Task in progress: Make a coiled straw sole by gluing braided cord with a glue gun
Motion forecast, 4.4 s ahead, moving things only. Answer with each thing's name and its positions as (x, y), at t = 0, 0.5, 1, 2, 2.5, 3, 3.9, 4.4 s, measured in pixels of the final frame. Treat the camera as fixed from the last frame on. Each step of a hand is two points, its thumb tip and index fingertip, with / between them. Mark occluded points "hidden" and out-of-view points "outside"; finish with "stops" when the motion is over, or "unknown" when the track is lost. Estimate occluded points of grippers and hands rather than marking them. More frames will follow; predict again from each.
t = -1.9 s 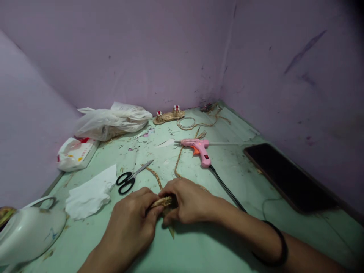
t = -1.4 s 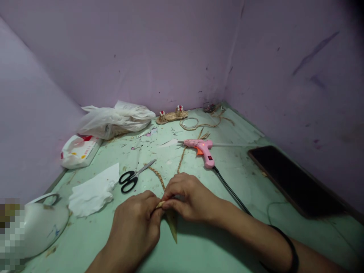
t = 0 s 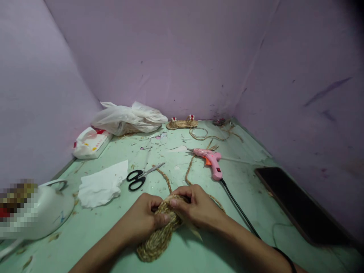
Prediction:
coiled straw sole: (159, 231) (127, 197) (116, 196) (140, 209) (143, 210) (149, 210) (159, 216) (163, 233)
pink glue gun: (210, 159) (210, 159) (210, 159) (210, 159) (195, 157) (204, 145) stops
braided straw cord: (188, 174) (189, 196) (177, 146) (203, 130) (200, 131) stops
flat straw strip: (187, 220) (137, 174) (125, 171) (153, 186) (154, 186) (160, 189) (170, 193) (177, 202)
left hand: (175, 219)/(166, 224) (133, 185)/(132, 185) (120, 183)/(126, 181) (145, 192)/(149, 196) (150, 195)/(151, 196) (154, 199)/(156, 199) (161, 212)/(161, 205) (167, 229)/(169, 225)
right hand: (171, 203)/(167, 202) (197, 217)/(195, 186) (177, 149)/(180, 152) (206, 121)/(207, 117) (200, 168)/(203, 161) (186, 162)/(188, 156) (174, 197)/(183, 189) (182, 195)/(186, 191)

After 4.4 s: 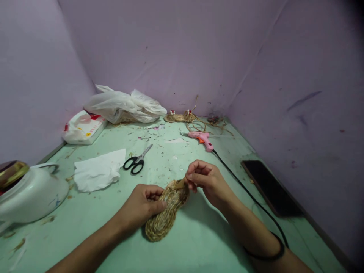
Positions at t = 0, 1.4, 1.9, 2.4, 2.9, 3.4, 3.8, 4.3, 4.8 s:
coiled straw sole: (167, 210) (164, 196) (169, 197) (161, 195) (161, 199) (160, 200) stops
flat straw strip: (181, 183) (177, 195) (181, 195) (174, 197) (174, 200) (175, 203) (172, 201) (170, 199) (195, 184)
left hand: (171, 206)/(172, 204) (150, 203)/(166, 195) (159, 201)/(172, 197) (157, 192)/(161, 197) (158, 192)/(157, 199) (158, 195)/(158, 199) (157, 195)/(158, 200) (157, 195)/(159, 202) (153, 192)/(154, 197)
right hand: (187, 177)/(190, 174) (195, 159)/(187, 172) (178, 186)/(182, 187) (189, 188)/(191, 190) (192, 185)/(195, 185) (195, 183)/(198, 183) (199, 182)/(199, 181) (202, 182)/(203, 181) (220, 174)/(219, 175)

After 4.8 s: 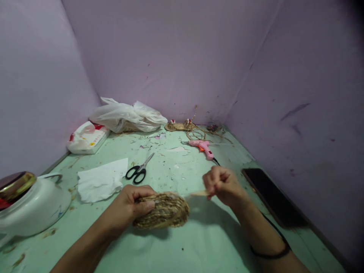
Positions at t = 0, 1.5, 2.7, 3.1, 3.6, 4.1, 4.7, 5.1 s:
coiled straw sole: (162, 211) (173, 201) (185, 201) (182, 215) (190, 205) stops
flat straw strip: (198, 194) (115, 140) stops
left hand: (157, 202)/(157, 208) (168, 191)/(173, 193) (173, 171)/(169, 178) (181, 194)/(178, 197) (198, 243)/(205, 223) (201, 230)/(200, 218) (197, 226)/(200, 220) (195, 226)/(199, 219)
right hand: (221, 183)/(221, 184) (176, 199)/(172, 188) (184, 192)/(183, 187) (187, 185)/(191, 173) (194, 212)/(180, 189) (187, 192)/(177, 189) (183, 192)/(183, 198) (184, 185)/(183, 190)

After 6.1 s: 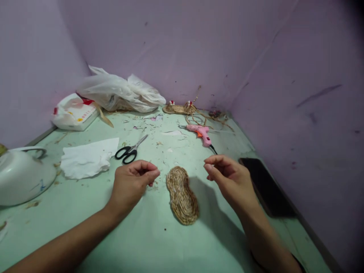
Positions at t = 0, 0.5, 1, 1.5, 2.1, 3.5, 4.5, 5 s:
coiled straw sole: (182, 196) (182, 196) (179, 195) (178, 193) (176, 192) (171, 200) (156, 174) (151, 169)
pink glue gun: (201, 132) (201, 132) (201, 132) (201, 132) (201, 132) (201, 132) (201, 132) (209, 125)
left hand: (159, 170)/(155, 172) (171, 192)/(161, 205) (166, 201)/(167, 208) (167, 194)/(166, 200) (152, 162)/(146, 178) (175, 183)/(168, 187) (150, 165)/(148, 166) (143, 161)/(141, 164)
right hand: (205, 165)/(204, 165) (188, 183)/(183, 185) (184, 218)/(184, 192) (183, 213)/(183, 190) (179, 207)/(184, 191) (175, 187)/(179, 178) (204, 139)/(209, 144) (201, 140)/(200, 138)

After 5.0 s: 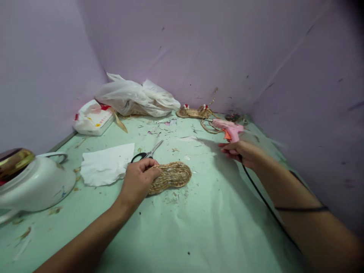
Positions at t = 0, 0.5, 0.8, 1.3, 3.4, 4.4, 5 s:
coiled straw sole: (168, 177) (167, 177) (169, 177) (170, 178) (171, 181) (181, 199) (182, 198)
pink glue gun: (229, 130) (216, 180) (211, 182) (209, 182) hidden (228, 162) (228, 162)
left hand: (162, 170)/(159, 173) (161, 168)/(161, 172) (162, 168)/(162, 172) (163, 171)/(161, 176) (161, 170)/(162, 177) (179, 214)/(180, 188) (179, 206)/(181, 199)
right hand: (222, 146)/(220, 144) (215, 198)/(212, 196) (214, 198)/(214, 203) (213, 199)/(207, 199) unknown

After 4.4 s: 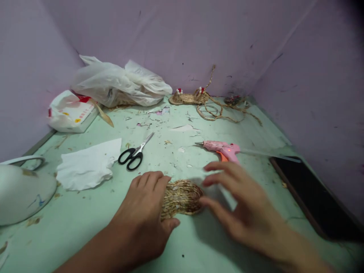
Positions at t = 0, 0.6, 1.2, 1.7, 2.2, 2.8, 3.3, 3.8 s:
coiled straw sole: (173, 199) (174, 198) (176, 198) (177, 197) (178, 198) (179, 199) (178, 199) (188, 199)
pink glue gun: (224, 150) (224, 150) (224, 150) (224, 150) (224, 151) (226, 116) (224, 129) (224, 129)
left hand: (171, 215)/(172, 186) (171, 207)/(174, 199) (174, 208)/(174, 201) (173, 206)/(174, 198) (169, 206)/(172, 198) (166, 208)/(171, 199) (168, 208)/(171, 199) (187, 208)/(186, 196)
right hand: (209, 190)/(207, 183) (186, 211)/(178, 212) (185, 211)/(182, 214) (186, 213)/(181, 213) (227, 162)/(236, 165) (226, 126)/(230, 123) (201, 171)/(198, 164) (200, 216)/(188, 209)

